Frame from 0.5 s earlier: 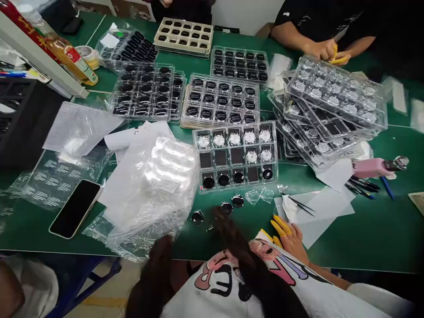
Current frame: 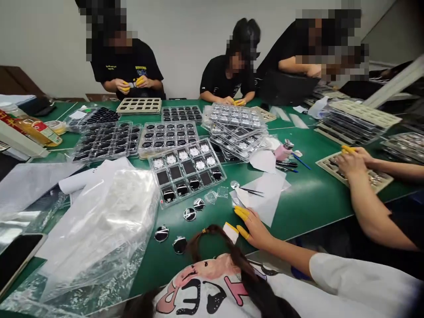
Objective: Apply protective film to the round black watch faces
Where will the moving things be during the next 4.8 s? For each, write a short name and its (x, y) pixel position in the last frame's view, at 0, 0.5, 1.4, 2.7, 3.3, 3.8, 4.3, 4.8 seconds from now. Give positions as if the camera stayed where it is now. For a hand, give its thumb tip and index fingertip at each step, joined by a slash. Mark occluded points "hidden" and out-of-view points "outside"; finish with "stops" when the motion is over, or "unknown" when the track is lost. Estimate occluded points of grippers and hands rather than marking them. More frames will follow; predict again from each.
small white and yellow squeegee card: (231, 232) (231, 232) (222, 234) (201, 234) (191, 237) (188, 244) (191, 248) (190, 269)
round black watch face: (180, 245) (180, 245) (184, 245) (192, 251) (191, 254) (191, 254) (195, 254) (197, 252)
right hand: (239, 223)/(233, 212) outside (219, 236)/(223, 231) (198, 234)/(204, 234) (190, 236)/(195, 238) (186, 243)/(193, 244) (195, 249)/(192, 247) (197, 270)/(192, 270)

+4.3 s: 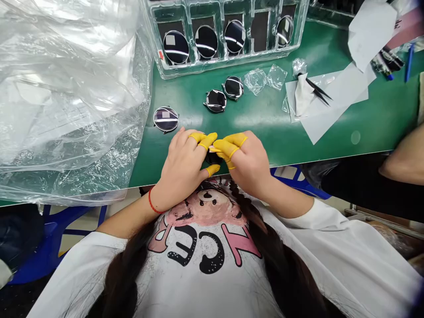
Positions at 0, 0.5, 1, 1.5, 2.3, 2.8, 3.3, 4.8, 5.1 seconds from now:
small white and yellow squeegee card: (216, 148) (212, 172) (219, 171) (226, 157) (239, 140) (232, 142) (250, 142) stops
round black watch face: (213, 156) (215, 154) (214, 153) (212, 154) (212, 153) (212, 154) (211, 153) (169, 44) outside
crumpled white wiping cloth: (303, 95) (303, 95) (303, 95) (303, 95) (303, 95) (303, 95) (315, 96) (280, 119) (280, 118)
left hand: (211, 162)/(214, 136) (207, 156)/(214, 140) (210, 160)/(214, 140) (213, 162)/(213, 141) (214, 162)/(213, 138) (211, 163)/(216, 128) (209, 163)/(214, 128) (171, 71)/(162, 1) (155, 4)/outside
right hand: (222, 150)/(213, 148) (221, 174)/(212, 172) (226, 172)/(217, 174) (229, 155)/(230, 155) (240, 140)/(238, 135) (231, 142)/(230, 147) (309, 95)/(299, 103) (282, 121)/(286, 113) (248, 143)/(257, 133)

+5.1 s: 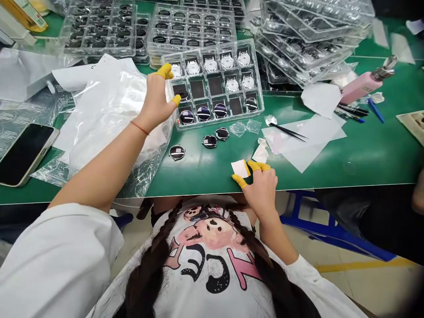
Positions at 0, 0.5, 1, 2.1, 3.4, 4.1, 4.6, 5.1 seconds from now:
small white and yellow squeegee card: (240, 169) (227, 169) (237, 165) (213, 166) (204, 192) (228, 178) (217, 177) (217, 170)
round black watch face: (180, 91) (182, 103) stops
round black watch face: (177, 153) (178, 152) (203, 176) stops
left hand: (179, 102)/(172, 71) (172, 158)/(186, 135) (203, 185)/(202, 159) (201, 185)/(200, 157) (204, 184)/(207, 169) (204, 186)/(204, 162) stops
right hand: (239, 170)/(248, 163) (228, 171)/(229, 168) (233, 166)/(236, 165) (207, 165)/(214, 169) (208, 188)/(202, 190) (218, 179)/(218, 179) (216, 174)/(218, 175) (212, 172)/(215, 173)

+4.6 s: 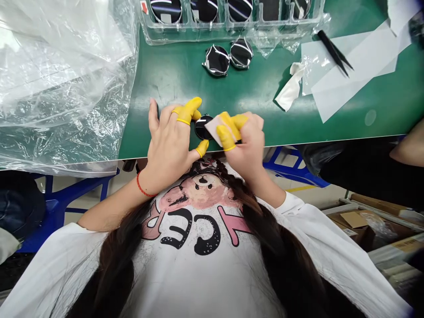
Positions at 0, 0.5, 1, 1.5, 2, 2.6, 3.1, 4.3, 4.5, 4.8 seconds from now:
small white and yellow squeegee card: (221, 128) (221, 117) (219, 106) (226, 107) (226, 107) (226, 107) (226, 107) (221, 129) (233, 114) (218, 127)
round black watch face: (204, 127) (205, 127) (205, 128) (205, 130) (205, 129) (198, 97) outside outside stops
round black watch face: (217, 60) (217, 60) (217, 60) (217, 60) (217, 60) (217, 60) (217, 60) (210, 128) stops
crumpled white wiping cloth: (290, 87) (290, 87) (290, 87) (291, 86) (209, 111) (286, 86) (290, 85) stops
left hand: (204, 139)/(201, 106) (203, 139)/(204, 106) (200, 140)/(207, 104) (200, 141)/(204, 99) (199, 141)/(200, 100) (193, 107)/(202, 35) (218, 14)/outside (205, 141)/(214, 96) (205, 139)/(214, 95) (206, 140)/(213, 91)
right hand: (224, 124)/(223, 125) (219, 121)/(217, 122) (208, 111)/(217, 113) (291, 77)/(295, 84) (215, 112)/(215, 113) (283, 92)/(284, 85) (258, 105)/(261, 94) (220, 127)/(219, 126) (230, 112)/(231, 114) (216, 123)/(219, 125)

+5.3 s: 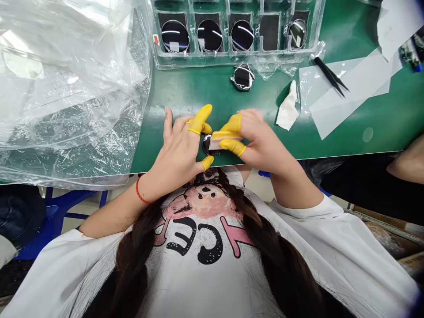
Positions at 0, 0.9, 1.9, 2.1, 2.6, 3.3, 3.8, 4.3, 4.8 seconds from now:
small white and yellow squeegee card: (223, 141) (207, 152) (224, 146) (237, 141) (241, 128) (250, 126) (248, 124) (255, 134) (223, 136)
round black watch face: (211, 145) (211, 142) (211, 142) (211, 142) (210, 143) outside stops
round black watch face: (242, 78) (242, 78) (242, 78) (242, 78) (242, 78) (242, 78) (248, 82) (213, 142) (209, 144)
left hand: (210, 154)/(217, 111) (212, 154)/(215, 110) (210, 154)/(217, 117) (209, 154)/(215, 120) (205, 153)/(218, 114) (242, 6)/outside (244, 95)/(242, 73) (206, 152)/(213, 110) (208, 151)/(205, 111)
right hand: (218, 141)/(219, 139) (215, 154)/(207, 155) (227, 150)/(226, 150) (235, 142)/(235, 147) (241, 126)/(236, 124) (276, 124)/(273, 113) (237, 127)/(249, 123) (253, 136)/(250, 133) (224, 137)/(226, 139)

